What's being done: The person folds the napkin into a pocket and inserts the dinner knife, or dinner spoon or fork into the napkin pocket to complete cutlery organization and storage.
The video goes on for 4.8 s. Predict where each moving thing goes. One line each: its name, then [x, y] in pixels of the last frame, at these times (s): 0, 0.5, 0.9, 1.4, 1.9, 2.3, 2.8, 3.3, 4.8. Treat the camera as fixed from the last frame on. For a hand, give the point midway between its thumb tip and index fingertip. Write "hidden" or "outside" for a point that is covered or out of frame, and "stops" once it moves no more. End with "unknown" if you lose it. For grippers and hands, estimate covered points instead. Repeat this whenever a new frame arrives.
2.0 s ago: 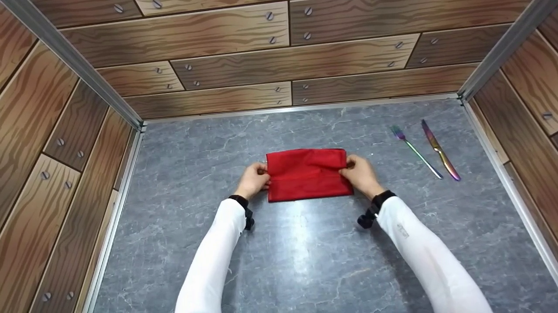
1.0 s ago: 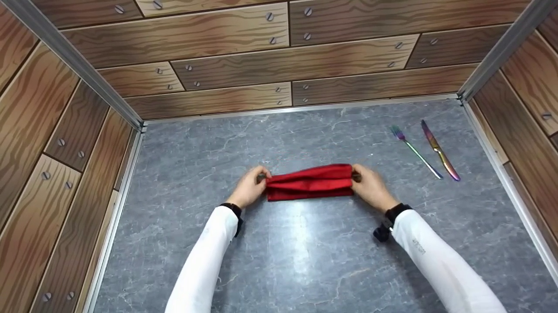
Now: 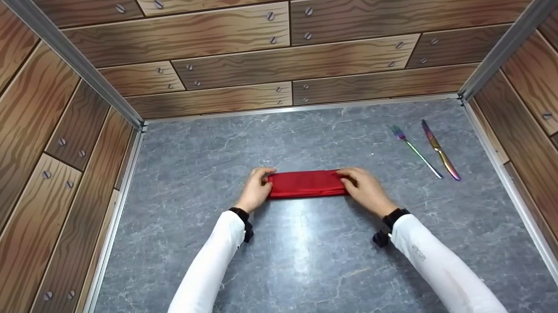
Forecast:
left hand: [282, 181] [283, 179] [287, 177] [306, 186] [303, 185] [307, 185] [307, 188] unknown
right hand: [345, 179] [343, 182] [343, 182] [343, 182] [342, 181] [323, 181] [323, 186] stops

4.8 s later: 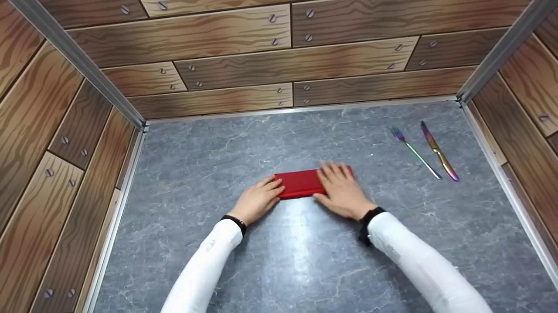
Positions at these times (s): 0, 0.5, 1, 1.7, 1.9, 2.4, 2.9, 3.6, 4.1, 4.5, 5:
left hand: [291, 196] [289, 193] [282, 187] [289, 190] [289, 190] [286, 189] stops
right hand: [322, 187] [295, 195] [296, 186] [297, 184] [297, 183] [297, 184] [294, 185] [292, 192] [291, 195] stops

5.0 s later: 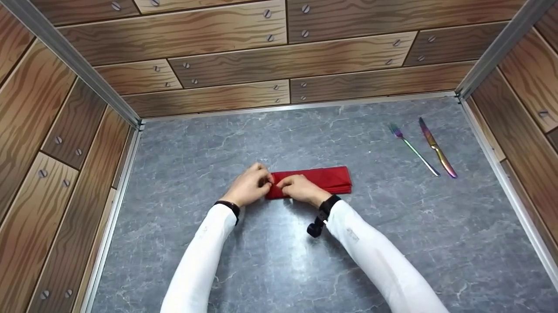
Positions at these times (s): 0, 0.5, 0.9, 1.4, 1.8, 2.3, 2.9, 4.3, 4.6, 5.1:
left hand: [280, 188] [280, 187] [280, 186] [282, 183] [304, 184] [302, 181] [302, 181] [280, 175] [282, 182] [280, 182]
right hand: [288, 195] [286, 198] [285, 196] [301, 178] [326, 179] [326, 190] unknown

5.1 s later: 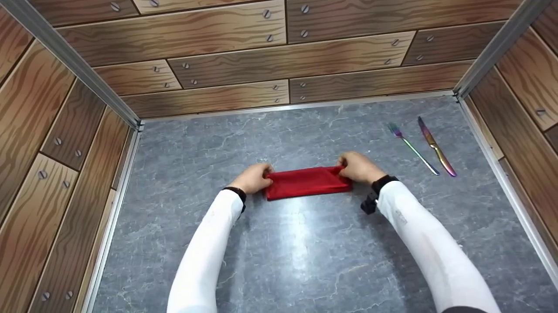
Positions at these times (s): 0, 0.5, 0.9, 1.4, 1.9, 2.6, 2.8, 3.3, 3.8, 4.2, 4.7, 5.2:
red cloth napkin: [307, 183] [305, 163] [304, 172] [302, 180] stops
left hand: [280, 182] [276, 171] [275, 182] [282, 192] [291, 180] [289, 180] [288, 183] [287, 196] [302, 219] [314, 222] stops
right hand: [347, 175] [345, 160] [344, 173] [341, 190] [331, 178] [330, 180] [330, 185] [336, 189] [331, 174] [317, 168] [314, 167] [320, 163]

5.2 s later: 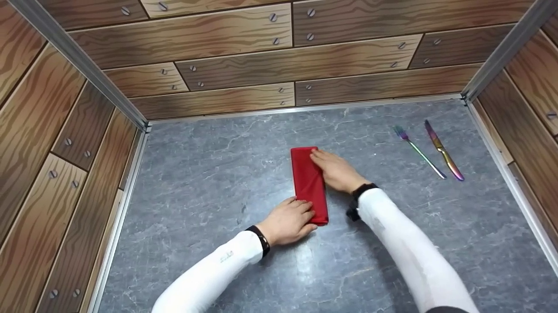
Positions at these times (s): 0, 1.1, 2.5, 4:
iridescent fork: [420, 152] [418, 150] [371, 175] [337, 166]
left hand: [322, 222] [373, 217] [359, 217] [346, 204]
right hand: [325, 165] [415, 157] [374, 180] [340, 162]

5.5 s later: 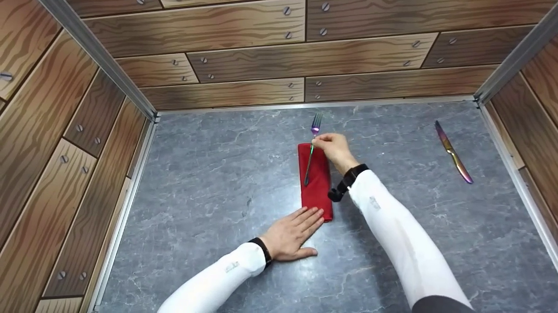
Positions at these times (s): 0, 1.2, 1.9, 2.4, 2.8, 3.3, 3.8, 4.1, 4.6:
iridescent fork: [312, 150] [305, 176] stops
iridescent dinner knife: [452, 152] [452, 152] [452, 152] [452, 152] [452, 152] [452, 152] [452, 152] [452, 153] [426, 152]
right hand: [320, 147] [313, 180] [312, 181] [312, 181] [326, 168] [406, 153] [450, 159] [448, 162] [424, 163]

